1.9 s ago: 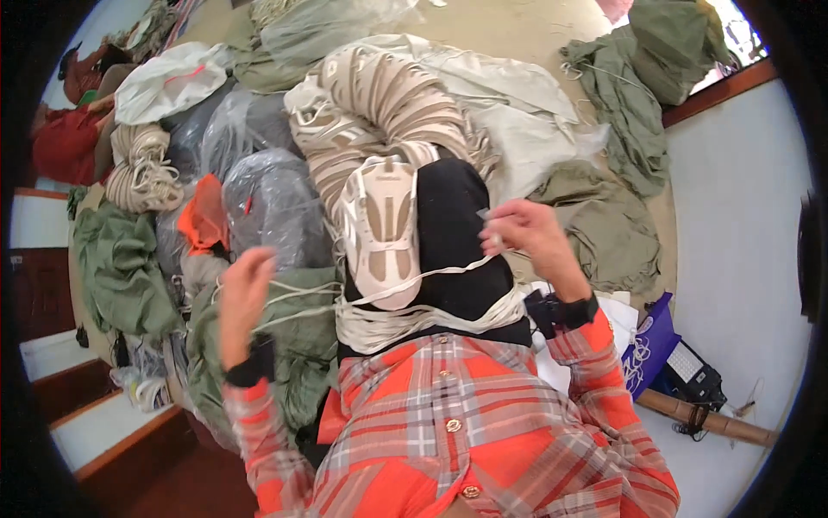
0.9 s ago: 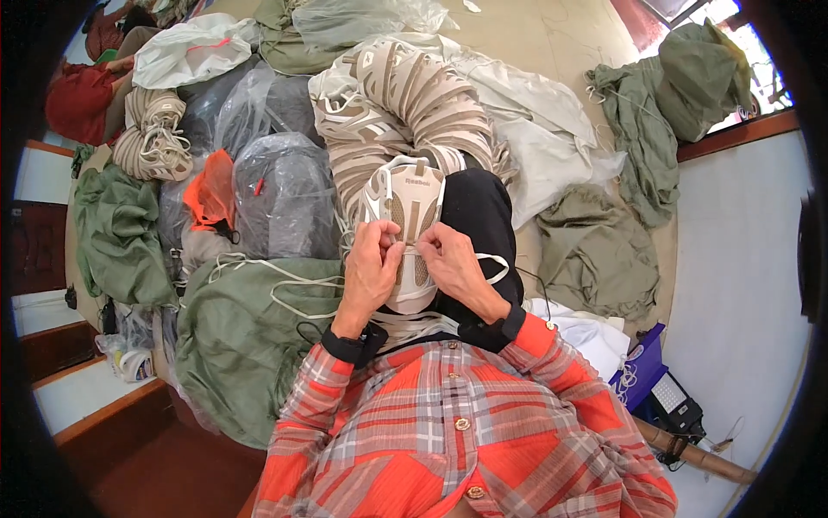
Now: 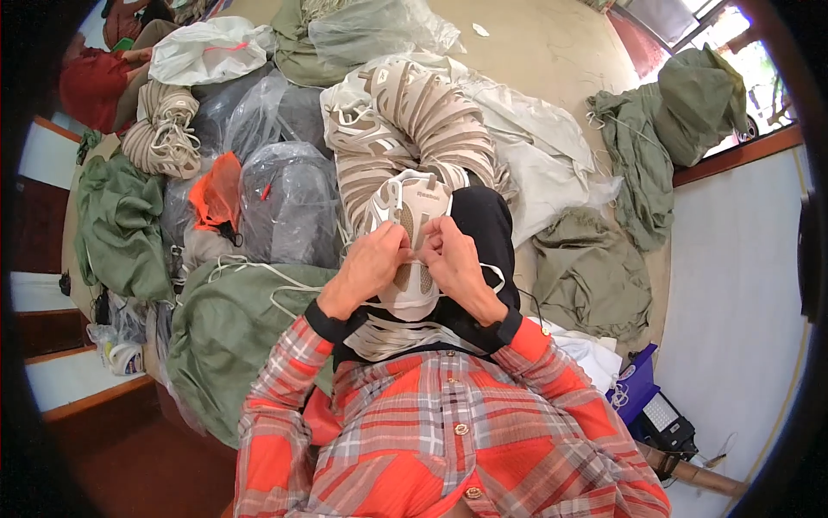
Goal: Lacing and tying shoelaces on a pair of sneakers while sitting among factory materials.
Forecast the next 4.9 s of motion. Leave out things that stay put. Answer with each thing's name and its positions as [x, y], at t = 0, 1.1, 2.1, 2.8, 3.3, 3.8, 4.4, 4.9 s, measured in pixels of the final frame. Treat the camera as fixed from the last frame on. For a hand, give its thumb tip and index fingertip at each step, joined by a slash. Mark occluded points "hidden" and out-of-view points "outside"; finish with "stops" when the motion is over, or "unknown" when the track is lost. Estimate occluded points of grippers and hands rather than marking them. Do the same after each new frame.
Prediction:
beige sneaker upper: [413, 243] [414, 238] [404, 224] [415, 233] [418, 235] [415, 236] stops
cream flat shoelace: [413, 255] [421, 248] [490, 271] [468, 244] [471, 227] [494, 268] [462, 247] [448, 225]
left hand: [407, 249]/[400, 242] [58, 342]/[57, 348] [469, 234]/[472, 231] [439, 201]/[438, 192] [469, 228]/[451, 185] [443, 228]/[439, 197] [414, 270]/[411, 262] [408, 257]/[397, 237]
right hand: [429, 247]/[432, 232] [693, 286]/[691, 288] [552, 276]/[545, 276] [497, 218]/[492, 212] [478, 222]/[469, 214] [513, 183]/[506, 188] [730, 162]/[707, 139] [756, 209]/[743, 187]

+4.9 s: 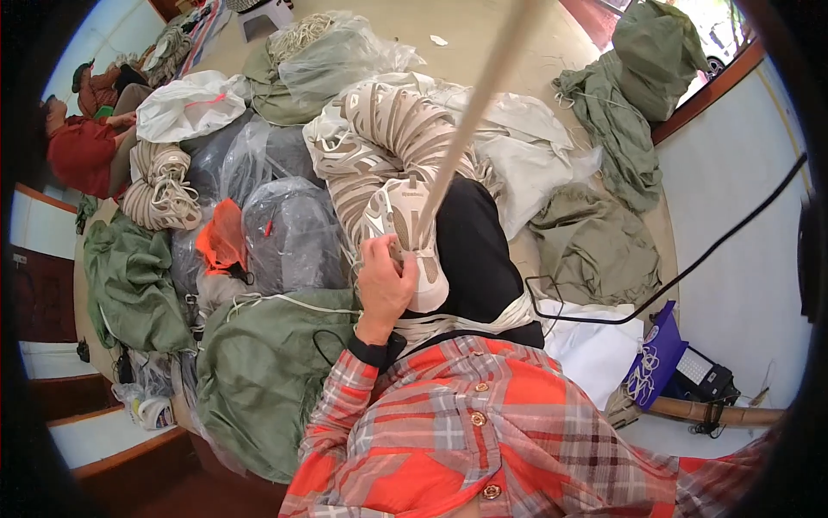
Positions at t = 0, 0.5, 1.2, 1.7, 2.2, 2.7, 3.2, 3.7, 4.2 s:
cream flat shoelace: [431, 214] [426, 210] [446, 209] [440, 222] [417, 245] [425, 255] [413, 257] [420, 257] [420, 254]
left hand: [405, 256]/[391, 240] [413, 243]/[406, 235] [427, 252]/[420, 258] [394, 212]/[393, 180] [243, 327]/[241, 335] [418, 240]/[418, 242] [412, 242]/[413, 254] [412, 256]/[412, 256] [409, 249]/[407, 244]
right hand: [715, 122]/[697, 107] [744, 128]/[729, 111] [749, 178]/[741, 162] [748, 190]/[742, 174] [737, 185]/[732, 171] [441, 250]/[444, 250] [420, 266]/[421, 261] [432, 251]/[433, 263] [425, 264]/[426, 262]

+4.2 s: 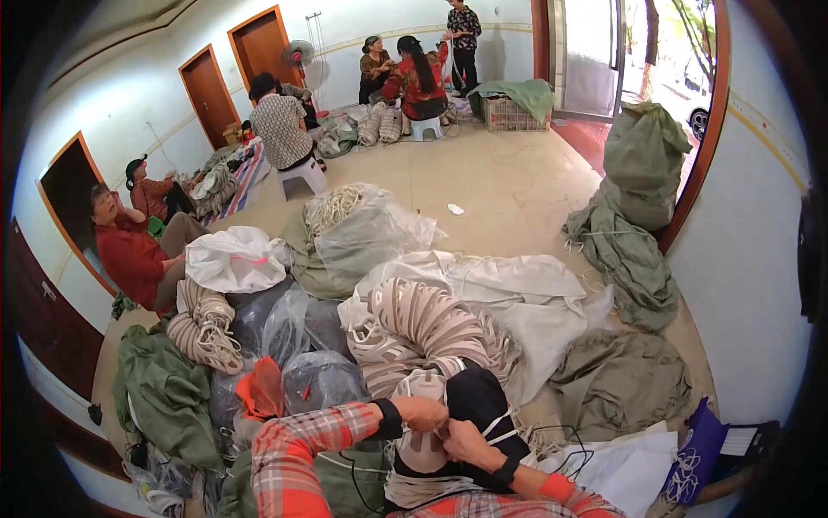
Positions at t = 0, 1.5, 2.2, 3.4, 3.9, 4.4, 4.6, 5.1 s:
cream flat shoelace: [440, 431] [430, 424] [443, 434] [428, 415] [424, 414] [424, 411] [435, 426] [429, 414]
left hand: [429, 429]/[428, 425] [218, 290]/[216, 287] [428, 429]/[432, 422] [396, 384]/[391, 390] [383, 375]/[376, 388] [401, 362]/[403, 356] [429, 415]/[434, 408] [411, 390]/[414, 381]
right hand: [444, 439]/[446, 437] [461, 451]/[465, 456] [457, 450]/[461, 454] [447, 439]/[449, 440] [453, 426]/[454, 422] [453, 423]/[451, 423] [454, 423]/[452, 425] [449, 428]/[452, 424]

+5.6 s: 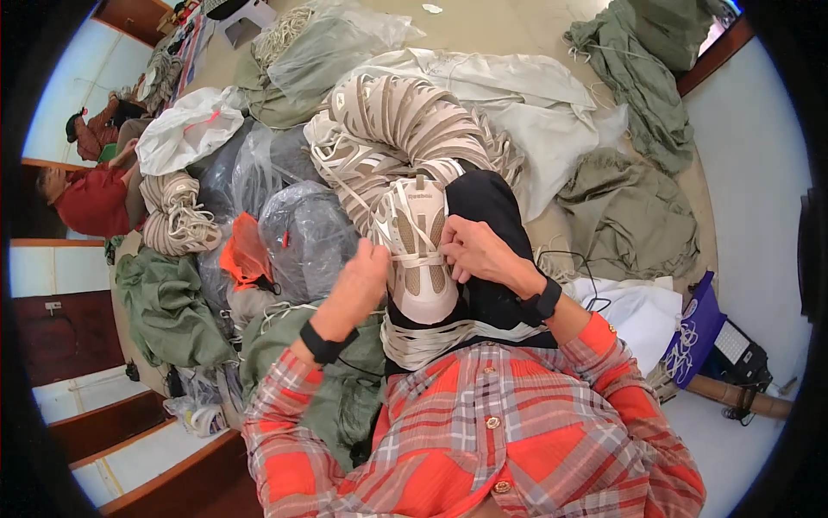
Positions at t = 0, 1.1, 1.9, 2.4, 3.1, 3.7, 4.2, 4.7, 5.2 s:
beige sneaker upper: [417, 249] [396, 261] [405, 255] [413, 253] [417, 252] [428, 241] [428, 246] [418, 249] [418, 249]
cream flat shoelace: [417, 256] [391, 276] [411, 274] [419, 264] [425, 267] [422, 265] [415, 274] [406, 269] [424, 244]
left hand: [387, 265]/[383, 259] [233, 347]/[232, 347] [403, 264]/[400, 263] [410, 262]/[404, 264] [428, 267]/[420, 273] [417, 263]/[416, 275] [406, 257]/[408, 278] [300, 299]/[312, 306] [320, 273]/[303, 237]
right hand: [448, 247]/[452, 248] [468, 251]/[476, 261] [418, 249]/[419, 249] [420, 255]/[409, 255] [430, 258]/[435, 260] [421, 256]/[426, 258] [422, 257]/[426, 255] [482, 148]/[475, 149] [658, 126]/[659, 118]

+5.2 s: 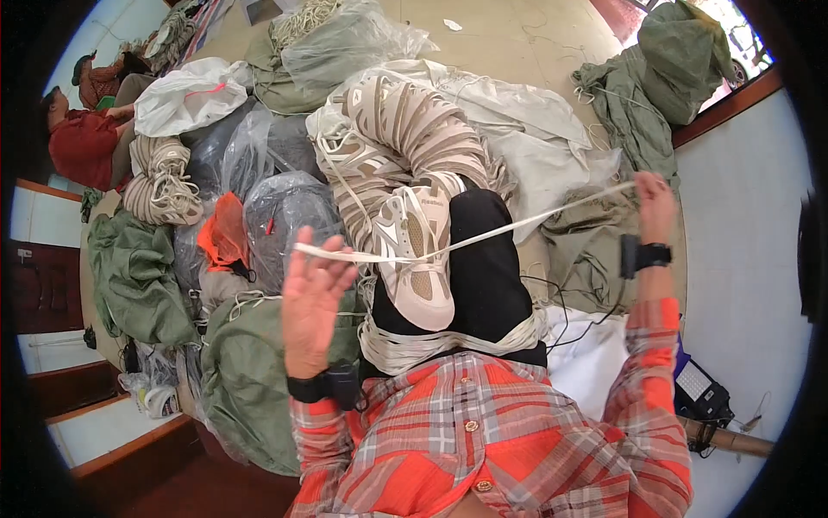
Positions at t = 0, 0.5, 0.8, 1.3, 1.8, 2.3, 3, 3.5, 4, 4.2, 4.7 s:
cream flat shoelace: [420, 258] [411, 268] [407, 270] [433, 263] [434, 262] [416, 261] stops
left hand: [320, 272]/[303, 231] [374, 266]/[354, 232] [358, 276]/[354, 264] [413, 278]/[412, 258] [396, 275]/[389, 252] [363, 252]/[361, 260] [390, 230]/[386, 201] [392, 237]/[383, 210] [395, 222]/[380, 203] [401, 220]/[385, 199] [403, 231]/[395, 200]
right hand: [651, 179]/[654, 171] [461, 263]/[462, 246] [447, 260]/[454, 261] [566, 206]/[570, 216] [591, 195]/[594, 202] [430, 267]/[441, 258] [415, 211]/[411, 199] [396, 214]/[395, 200] [438, 224]/[427, 224] [431, 222]/[418, 217] [430, 216]/[413, 208]

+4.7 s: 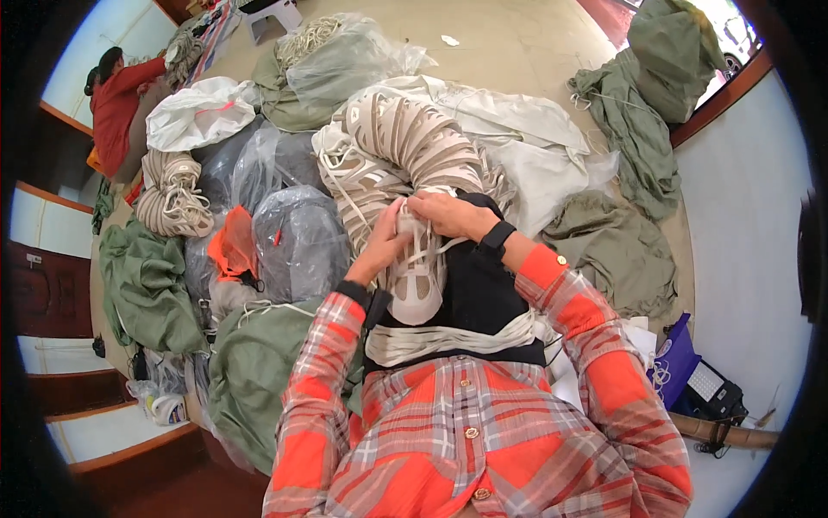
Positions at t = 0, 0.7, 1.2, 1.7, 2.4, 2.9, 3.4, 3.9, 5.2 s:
cream flat shoelace: [422, 254] [418, 256] [420, 252] [437, 266] [496, 288] [501, 338] [428, 270] [424, 280] [406, 250]
left hand: [409, 231]/[401, 202] [406, 236]/[416, 224] [353, 247]/[353, 246] [400, 234]/[406, 220] [470, 286]/[465, 288] [471, 363]/[464, 357] [423, 228]/[425, 238] [420, 246]/[426, 254] [373, 215]/[371, 222]
right hand: [434, 215]/[417, 207] [433, 248]/[432, 242] [529, 233]/[539, 235] [676, 261]/[678, 263] [706, 296]/[709, 296] [651, 251]/[650, 247] [450, 248]/[449, 249] [440, 260]/[442, 259] [423, 266]/[424, 256]

